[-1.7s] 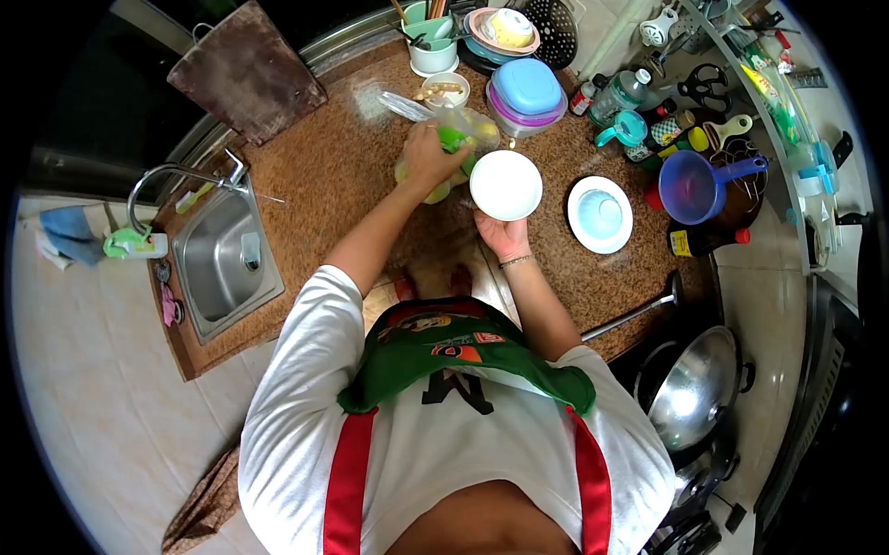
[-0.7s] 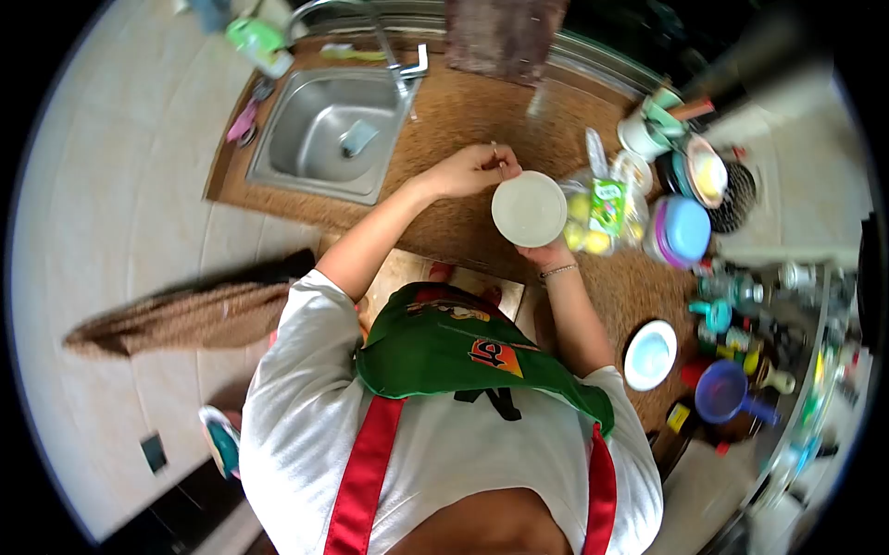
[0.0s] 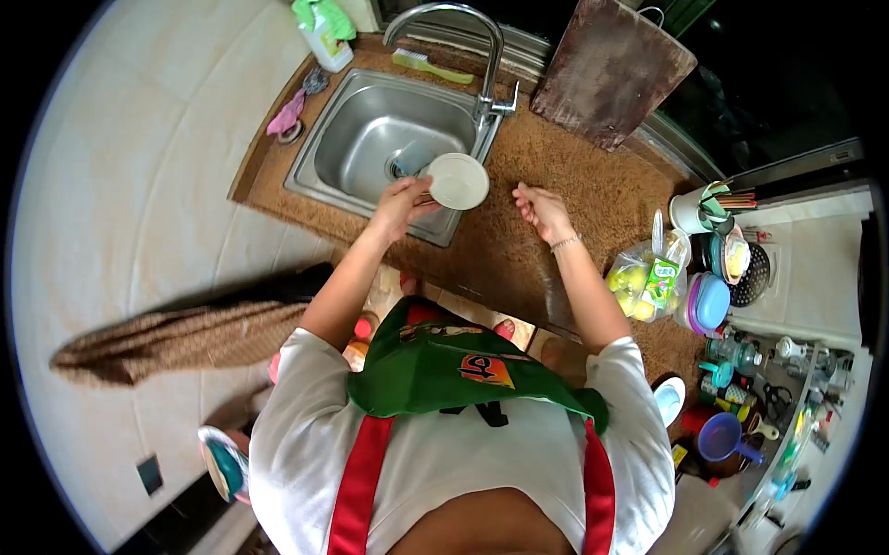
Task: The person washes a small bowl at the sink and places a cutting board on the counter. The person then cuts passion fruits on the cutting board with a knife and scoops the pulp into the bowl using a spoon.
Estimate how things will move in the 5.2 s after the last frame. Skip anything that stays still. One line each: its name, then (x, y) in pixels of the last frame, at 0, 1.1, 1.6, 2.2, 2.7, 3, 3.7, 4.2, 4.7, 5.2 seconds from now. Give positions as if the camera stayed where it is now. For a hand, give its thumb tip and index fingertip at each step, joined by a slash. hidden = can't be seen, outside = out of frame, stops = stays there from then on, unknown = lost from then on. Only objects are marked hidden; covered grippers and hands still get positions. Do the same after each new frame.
small yellow bowl with white inside: (457, 182) (401, 94) (397, 91) (392, 87) (395, 86) (404, 88) (395, 85) (409, 85) (390, 96) (396, 84)
left hand: (427, 179)/(430, 185) (375, 96)/(384, 102) (375, 94)/(379, 98) (370, 90)/(372, 97) (375, 88)/(375, 95) (383, 90)/(386, 93) (377, 89)/(377, 94) (388, 84)/(392, 88) (380, 88)/(396, 95) (396, 96)/(402, 104)
right hand: (521, 185)/(518, 196) (513, 91)/(521, 94) (512, 91)/(519, 94) (513, 91)/(522, 96) (515, 92)/(523, 101) (423, 87)/(428, 91) (377, 111)/(371, 89) (389, 107)/(394, 94) (378, 102)/(377, 104) (406, 97)/(381, 83)

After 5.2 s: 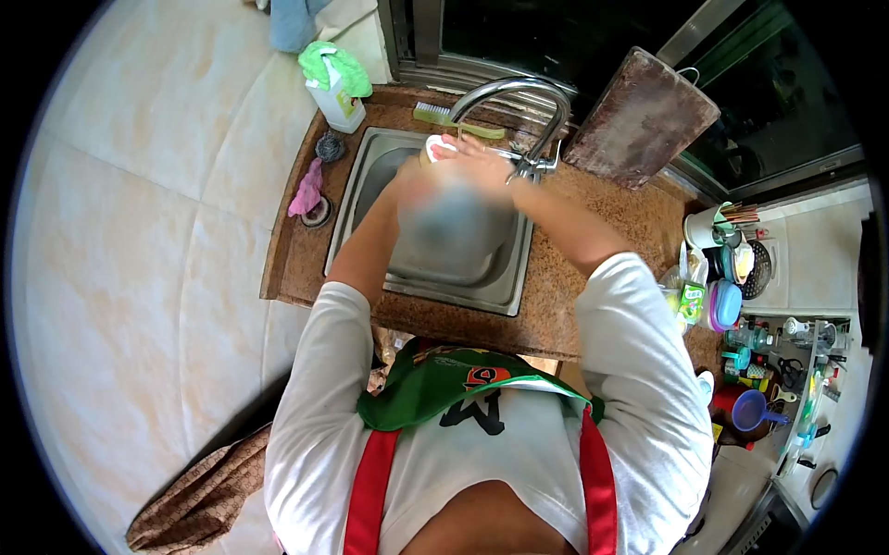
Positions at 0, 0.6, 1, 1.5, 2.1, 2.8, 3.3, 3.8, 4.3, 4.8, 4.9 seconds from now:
small yellow bowl with white inside: (440, 153) (451, 158) (468, 154) (426, 187) (425, 183) (409, 192) (410, 191) (425, 171) (450, 188) (448, 164) (443, 158)
left hand: (435, 162)/(441, 169) (438, 146)/(436, 145) (444, 155)/(442, 167) (422, 172)/(426, 175) (414, 175)/(417, 179) (397, 189)/(399, 188) (380, 174)/(385, 177) (400, 164)/(411, 156) (433, 154)/(453, 159) (418, 155)/(434, 146) (416, 158)/(431, 147)
right hand: (464, 173)/(435, 158) (458, 157)/(455, 160) (492, 133)/(478, 143) (426, 159)/(428, 154) (327, 43)/(328, 52) (328, 52)/(336, 62) (413, 160)/(411, 164) (451, 161)/(444, 161) (472, 164)/(462, 167) (465, 133)/(451, 143) (464, 140)/(454, 145)

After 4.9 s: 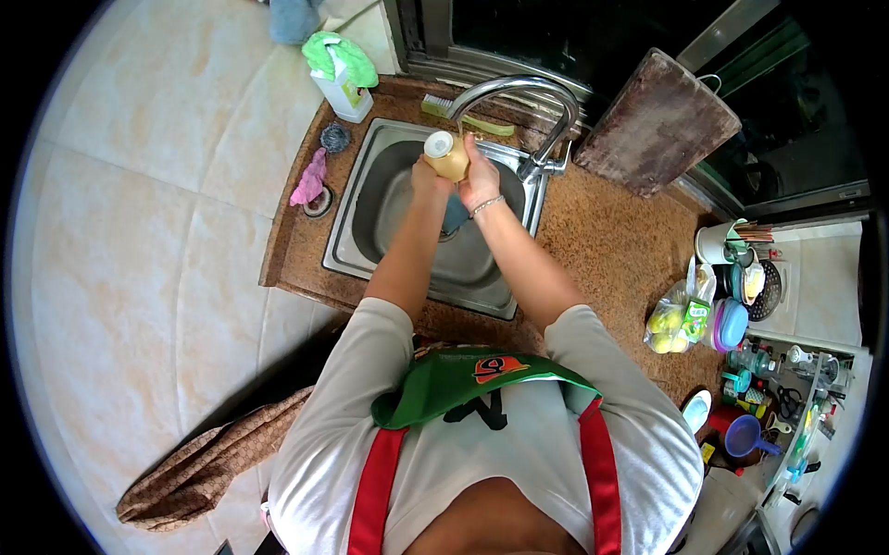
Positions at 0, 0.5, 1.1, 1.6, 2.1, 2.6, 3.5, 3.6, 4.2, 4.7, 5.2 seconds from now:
small yellow bowl with white inside: (446, 154) (449, 147) (452, 168) (450, 155) (445, 154) (453, 151) (459, 154) (458, 147) (471, 152) (446, 150) (464, 157)
left hand: (419, 153)/(435, 142) (423, 148)/(438, 141) (426, 140)/(446, 141) (416, 155)/(425, 149) (425, 144)/(436, 150) (429, 136)/(442, 145) (442, 139)/(448, 152) (443, 139)/(454, 149) (447, 133)/(463, 136) (419, 144)/(431, 144) (449, 151)/(444, 150)
right hand: (468, 137)/(458, 141) (475, 145)/(463, 144) (470, 142)/(460, 145) (466, 146)/(459, 149) (439, 182)/(436, 178) (436, 181)/(443, 159) (453, 203)/(446, 173) (439, 171)/(451, 140) (497, 130)/(483, 138) (474, 145)/(469, 142) (482, 136)/(475, 138)

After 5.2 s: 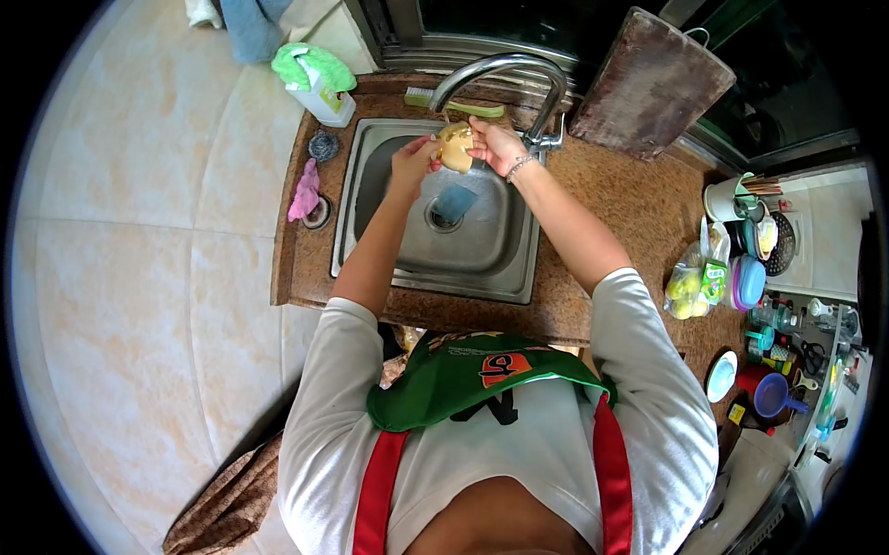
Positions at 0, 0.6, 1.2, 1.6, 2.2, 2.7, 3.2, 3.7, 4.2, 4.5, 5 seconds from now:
small yellow bowl with white inside: (456, 146) (453, 145) (443, 153) (437, 169) (459, 205) (448, 225) (479, 225) (576, 248) (676, 251) (674, 221) (669, 220)
left hand: (439, 143)/(433, 142) (430, 155)/(438, 154) (441, 164)/(428, 147) (437, 178)/(428, 159) (461, 192)/(445, 185) (451, 209)/(438, 209) (486, 214)/(475, 210) (583, 260)/(578, 245) (684, 262)/(678, 262) (679, 235)/(674, 232) (666, 200)/(660, 192)
right hand: (470, 122)/(463, 125) (478, 142)/(470, 136) (535, 152)/(537, 152) (552, 139)/(560, 119) (496, 193)/(495, 203) (479, 198)/(474, 207) (518, 215)/(520, 231) (606, 278)/(602, 273) (692, 306)/(701, 293) (689, 265)/(692, 253) (682, 258)/(685, 248)

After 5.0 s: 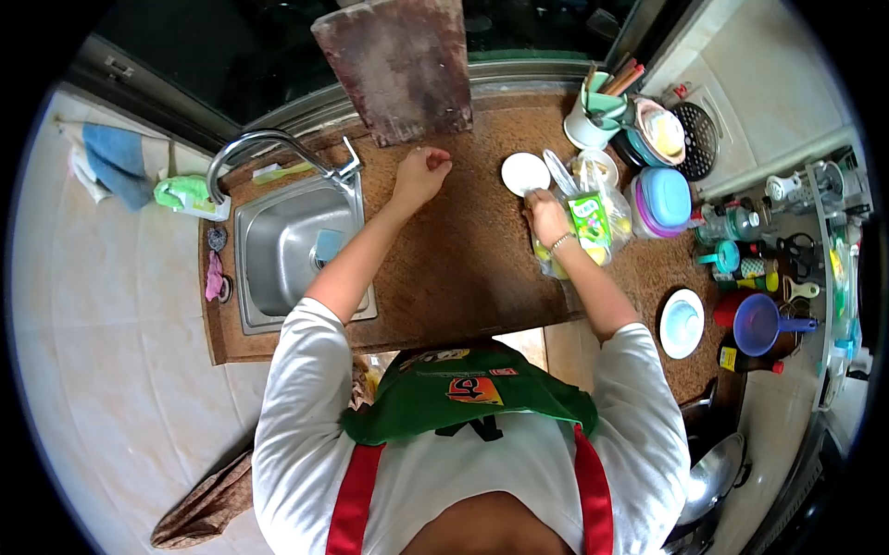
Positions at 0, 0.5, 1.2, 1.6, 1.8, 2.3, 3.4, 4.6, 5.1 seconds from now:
dark wooden cutting board: (397, 69) (403, 65) (411, 97) (391, 160) (383, 211) (413, 298) (435, 304) stops
left hand: (447, 163)/(443, 158) (355, 38)/(328, 31) (374, 93)/(350, 89) (360, 163)/(328, 170) (328, 231)/(309, 226) (340, 324)/(345, 314) (362, 336)/(376, 330) (561, 229)/(559, 226) (528, 244)/(524, 243)
right hand: (530, 211)/(529, 197) (507, 203)/(515, 180) (478, 206)/(488, 188) (456, 274)/(470, 250) (452, 306)/(477, 265) (475, 355)/(492, 306) (506, 321)/(512, 293) (608, 129)/(601, 136) (607, 126)/(602, 129)

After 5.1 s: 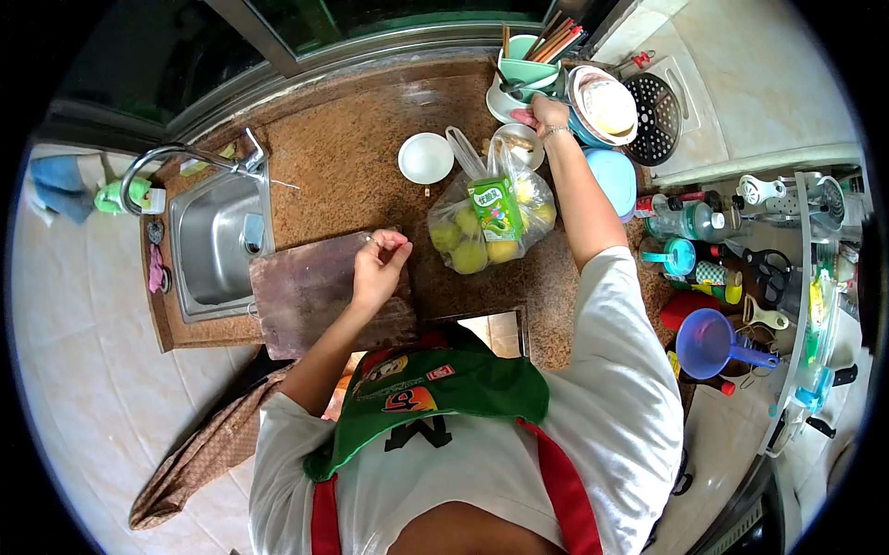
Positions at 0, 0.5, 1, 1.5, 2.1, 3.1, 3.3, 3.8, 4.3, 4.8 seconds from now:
green and white utensil holder with chopsticks: (522, 82) (504, 66) (363, 148) (269, 301) (264, 333) (260, 337) stops
large metal spoon: hidden hidden (383, 191) (383, 191) (265, 346) (302, 284) (299, 275) (303, 282) hidden hidden
left hand: (406, 244)/(402, 243) (390, 249)/(386, 247) (339, 272)/(325, 268) (284, 355)/(260, 356) (262, 362)/(255, 363) (276, 342)/(262, 331) (280, 336)/(271, 325) (273, 354)/(248, 336) (283, 363)/(263, 346) (276, 365)/(259, 352)
right hand: (533, 98)/(527, 101) (519, 83)/(514, 100) (393, 158)/(395, 170) (297, 304)/(307, 309) (299, 325)/(309, 330) (302, 364)/(287, 354) (304, 349)/(294, 341) (286, 313)/(284, 292) (287, 309)/(282, 292) (272, 311)/(274, 306)

